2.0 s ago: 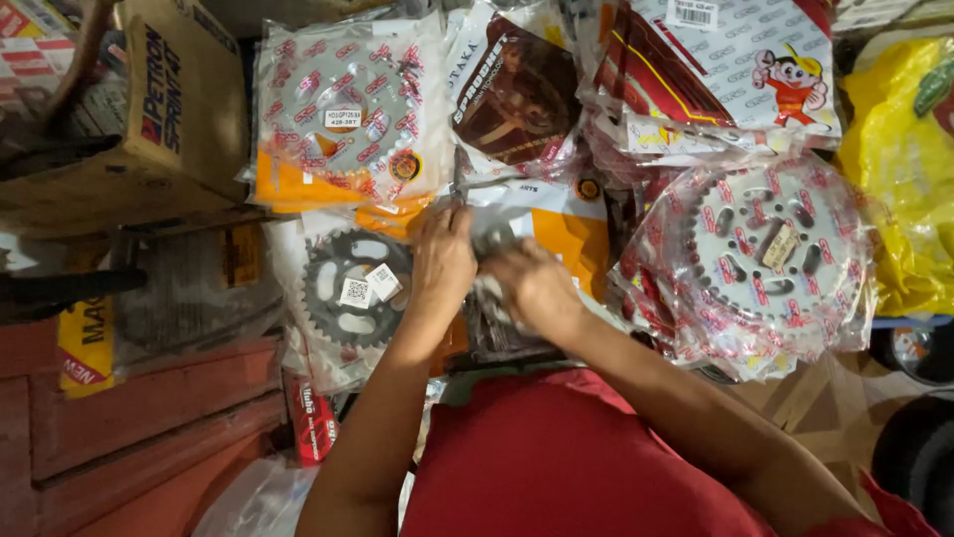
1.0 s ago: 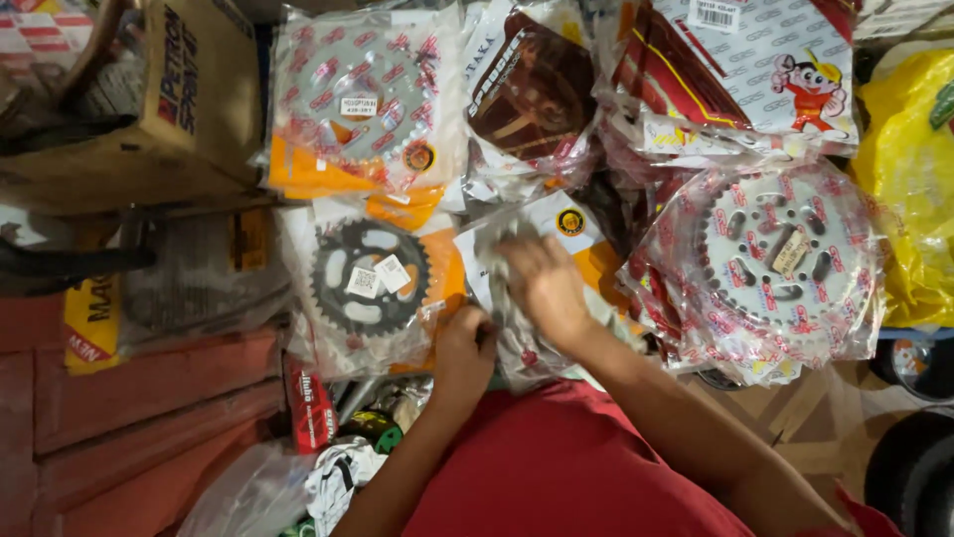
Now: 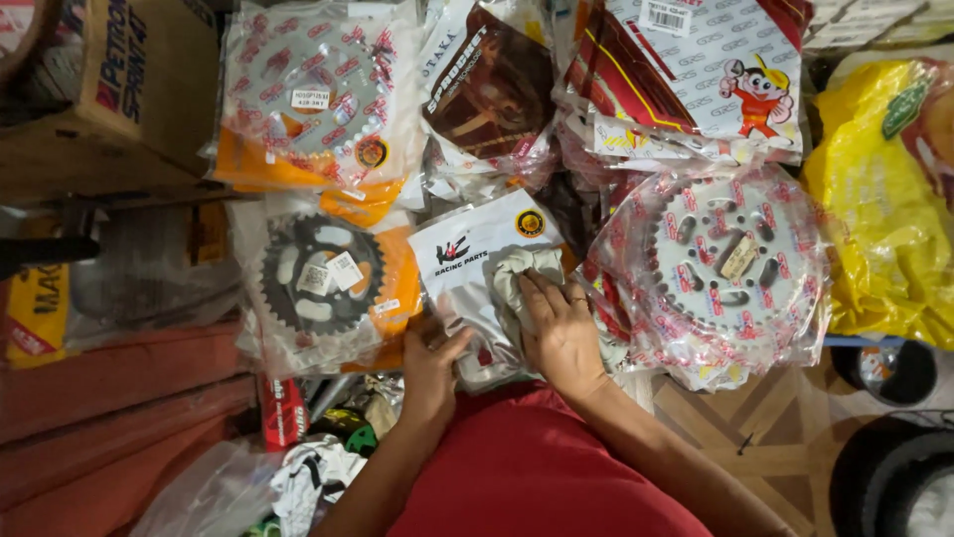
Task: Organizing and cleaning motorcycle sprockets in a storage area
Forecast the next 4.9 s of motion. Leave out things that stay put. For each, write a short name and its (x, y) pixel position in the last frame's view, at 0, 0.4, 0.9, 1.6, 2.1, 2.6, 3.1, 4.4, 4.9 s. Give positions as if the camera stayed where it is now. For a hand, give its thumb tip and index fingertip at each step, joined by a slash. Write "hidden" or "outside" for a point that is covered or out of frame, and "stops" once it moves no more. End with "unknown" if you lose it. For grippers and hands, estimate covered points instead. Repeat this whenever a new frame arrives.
grey cleaning rag: (522, 286) (521, 291) (534, 326) (560, 334) (545, 321) (480, 291) (539, 242) (513, 258) (630, 291)
white and orange Racing Parts packet: (492, 286) (491, 290) (501, 276) (494, 75) (482, 87) (520, 166) stops
black sprocket in printed plastic bag: hidden hidden hidden (499, 274) (499, 274) (499, 274) (499, 274) (462, 298) (484, 163)
left hand: (473, 325)/(437, 318) (498, 329)/(482, 325) (482, 308)/(475, 300) (472, 92)/(465, 87) (491, 137)/(482, 83) (452, 263)/(445, 239) (451, 263)/(446, 225) (455, 306)/(446, 289) (459, 201)/(453, 198)
right hand: (524, 321)/(518, 276) (525, 328)/(521, 281) (539, 337)/(530, 305) (560, 340)/(557, 304) (550, 328)/(547, 296) (481, 317)/(464, 306) (541, 256)/(534, 239) (535, 289)/(504, 252) (632, 292)/(654, 265)

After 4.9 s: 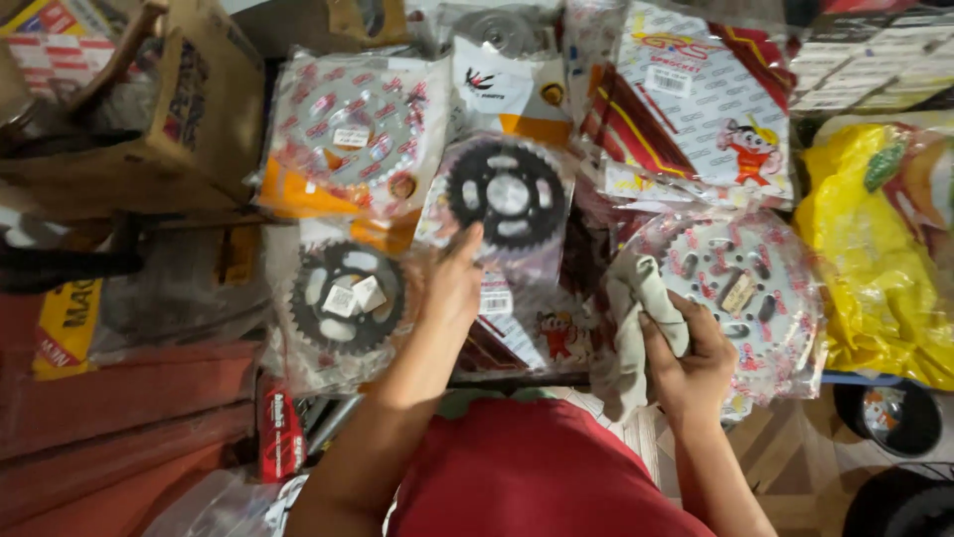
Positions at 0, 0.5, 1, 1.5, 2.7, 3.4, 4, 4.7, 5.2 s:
grey cleaning rag: (638, 321) (650, 331) (540, 323) (493, 278) (530, 321) (703, 394) (741, 358) (730, 350) (483, 329)
black sprocket in printed plastic bag: (504, 200) (517, 129) (517, 129) (517, 129) (517, 129) (517, 129) (517, 129) hidden hidden
small red and white GRS sprocket packet: (529, 331) (529, 331) (529, 331) (529, 331) (529, 331) (520, 323) (493, 220) (506, 121) (506, 121)
left hand: (479, 233)/(474, 230) (525, 196)/(513, 196) (474, 255)/(484, 244) (431, 279)/(430, 269) (467, 275)/(457, 271) (489, 304)/(480, 308) (454, 238)/(441, 230) (535, 190)/(524, 205) (425, 268)/(423, 260)
right hand: (640, 322)/(661, 298) (655, 329)/(674, 312) (551, 345)/(540, 317) (505, 275)/(495, 268) (523, 354)/(521, 327) (712, 398)/(742, 376) (701, 341)/(722, 314) (752, 346)/(778, 307) (487, 360)/(470, 341)

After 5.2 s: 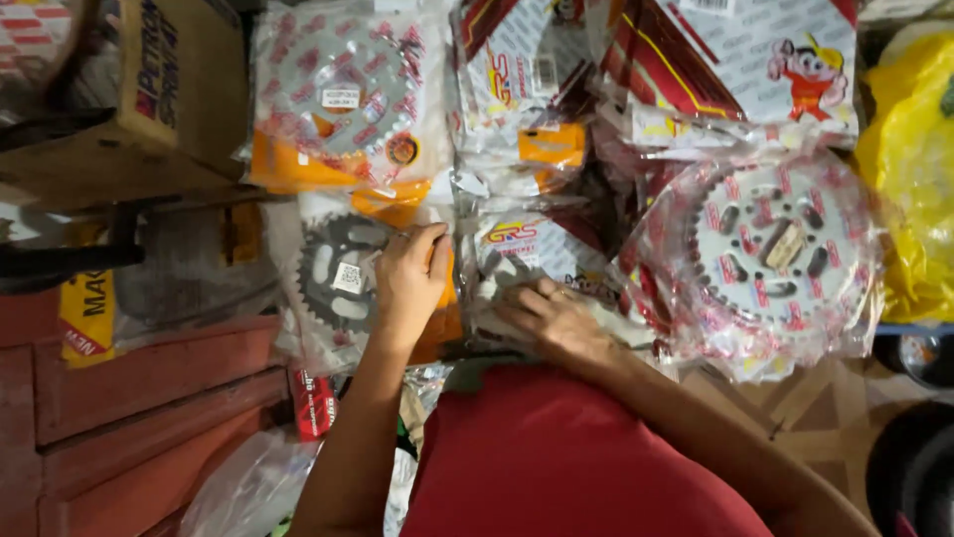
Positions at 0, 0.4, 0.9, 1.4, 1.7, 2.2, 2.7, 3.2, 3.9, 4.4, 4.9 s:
grey cleaning rag: (514, 298) (560, 209) (552, 306) (752, 312) (765, 291) (758, 286) (748, 282) (500, 294) (547, 290) (553, 300) (558, 311)
small red and white GRS sprocket packet: (537, 268) (537, 268) (537, 268) (543, 280) (531, 271) (519, 50) (534, 57) stops
left hand: (450, 238)/(448, 229) (463, 249)/(458, 242) (540, 257)/(526, 216) (530, 251)/(515, 235) (511, 254)/(517, 227) (469, 54)/(463, 47) (522, 182)/(520, 149) (451, 227)/(452, 223) (528, 216)/(540, 204) (551, 239)/(545, 206) (553, 250)/(555, 224)
right hand: (519, 331)/(501, 313) (561, 242)/(556, 213) (556, 338)/(536, 315) (771, 321)/(815, 286) (804, 283)/(832, 260) (785, 275)/(815, 255) (760, 274)/(802, 249) (493, 322)/(485, 307) (554, 322)/(533, 301) (569, 328)/(538, 313) (563, 329)/(540, 319)

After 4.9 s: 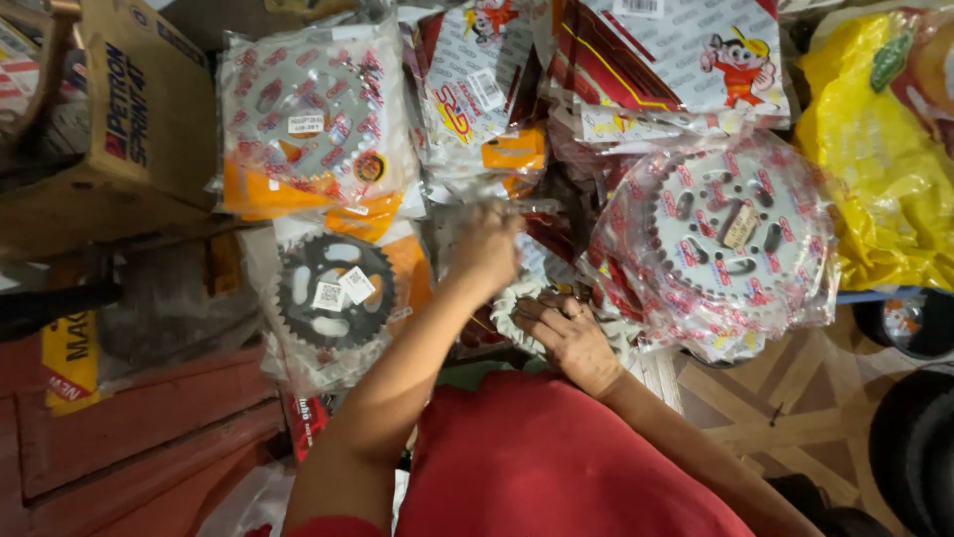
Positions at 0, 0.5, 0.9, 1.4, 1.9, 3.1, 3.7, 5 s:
grey cleaning rag: (525, 310) (527, 307) (528, 309) (526, 307) (518, 308) (459, 268) (505, 292) (514, 314)
small red and white GRS sprocket packet: (522, 268) (516, 267) (487, 289) (431, 174) (400, 192) (465, 68) stops
black sprocket in clear bag with label: hidden hidden hidden (498, 269) (498, 269) (498, 269) (497, 277) (426, 216)
left hand: (518, 252)/(517, 228) (498, 220)/(499, 210) (488, 267)/(477, 254) (447, 180)/(409, 183) (386, 196)/(381, 182) (396, 286)/(382, 272) (450, 211)/(452, 220) (398, 184)/(358, 128)
right hand: (531, 328)/(509, 320) (532, 334)/(510, 324) (531, 341)/(518, 329) (534, 348)/(522, 320) (534, 350)/(527, 331) (458, 286)/(443, 272) (500, 331)/(491, 303) (529, 347)/(512, 318)

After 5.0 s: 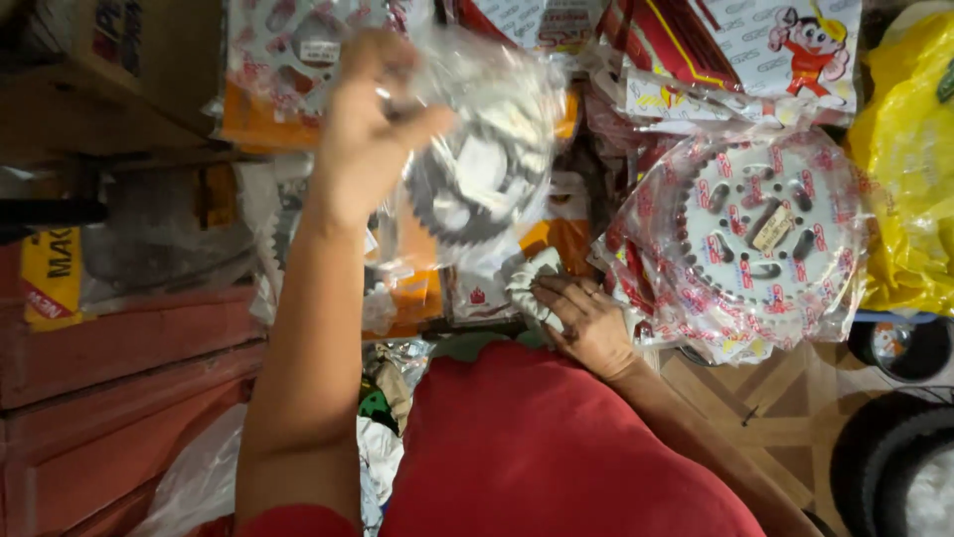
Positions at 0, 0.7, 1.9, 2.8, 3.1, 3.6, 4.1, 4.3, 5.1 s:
grey cleaning rag: (537, 283) (519, 257) (536, 279) (550, 234) (526, 252) (522, 268) (489, 234) (502, 219) (522, 247)
black sprocket in clear bag with label: (474, 167) outside outside outside outside hidden hidden hidden hidden
white and orange Racing Parts packet: (522, 261) (522, 261) (530, 242) (500, 229) (499, 46) outside (516, 5) stops
left hand: (444, 128)/(413, 56) (484, 148)/(477, 133) (522, 194)/(524, 176) (514, 224)/(499, 204) (440, 42)/(438, 8) (506, 16)/outside (458, 207)/(460, 193) (493, 232)/(478, 190) (480, 245)/(471, 238)
right hand: (547, 319)/(535, 288) (531, 280)/(504, 264) (552, 304)/(523, 288) (552, 264)/(549, 224) (522, 288)/(523, 250) (526, 312)/(518, 272) (495, 259)/(479, 245) (504, 215)/(497, 189) (542, 280)/(527, 246)

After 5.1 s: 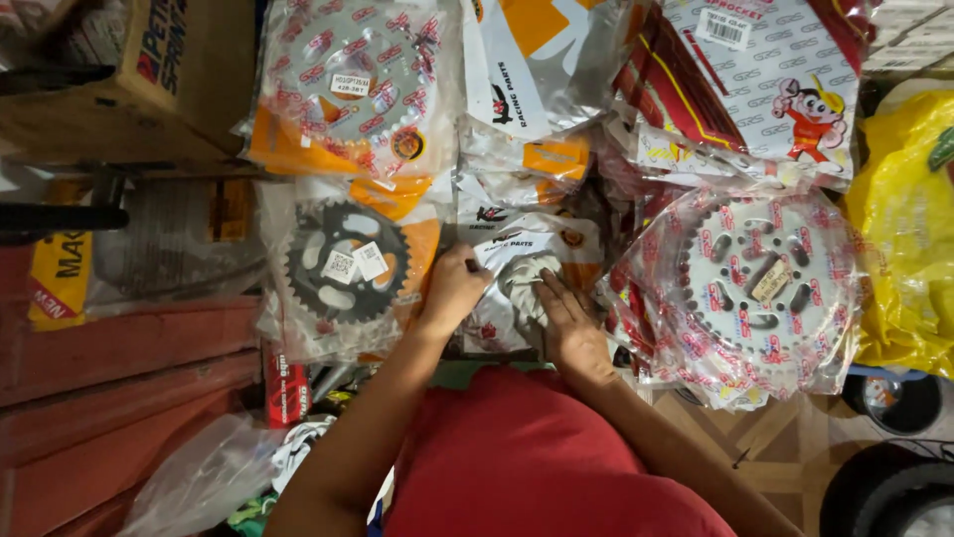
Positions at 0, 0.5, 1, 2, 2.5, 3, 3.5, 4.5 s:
grey cleaning rag: (528, 283) (479, 281) (539, 262) (521, 307) (501, 304) (483, 229) (542, 228) (572, 284)
white and orange Racing Parts packet: (525, 276) (519, 277) (485, 285) (528, 39) (535, 59) stops
left hand: (486, 275)/(477, 268) (499, 299)/(496, 282) (480, 301)/(460, 255) (489, 62)/(472, 66) (491, 215)/(488, 204) (465, 282)/(464, 262) (478, 280)/(474, 267) (508, 254)/(488, 232)
right hand: (545, 317)/(532, 283) (485, 296)/(471, 271) (547, 264)/(556, 240) (537, 357)/(526, 303) (532, 300)/(522, 282) (461, 272)/(447, 249) (525, 246)/(540, 214) (544, 331)/(566, 290)

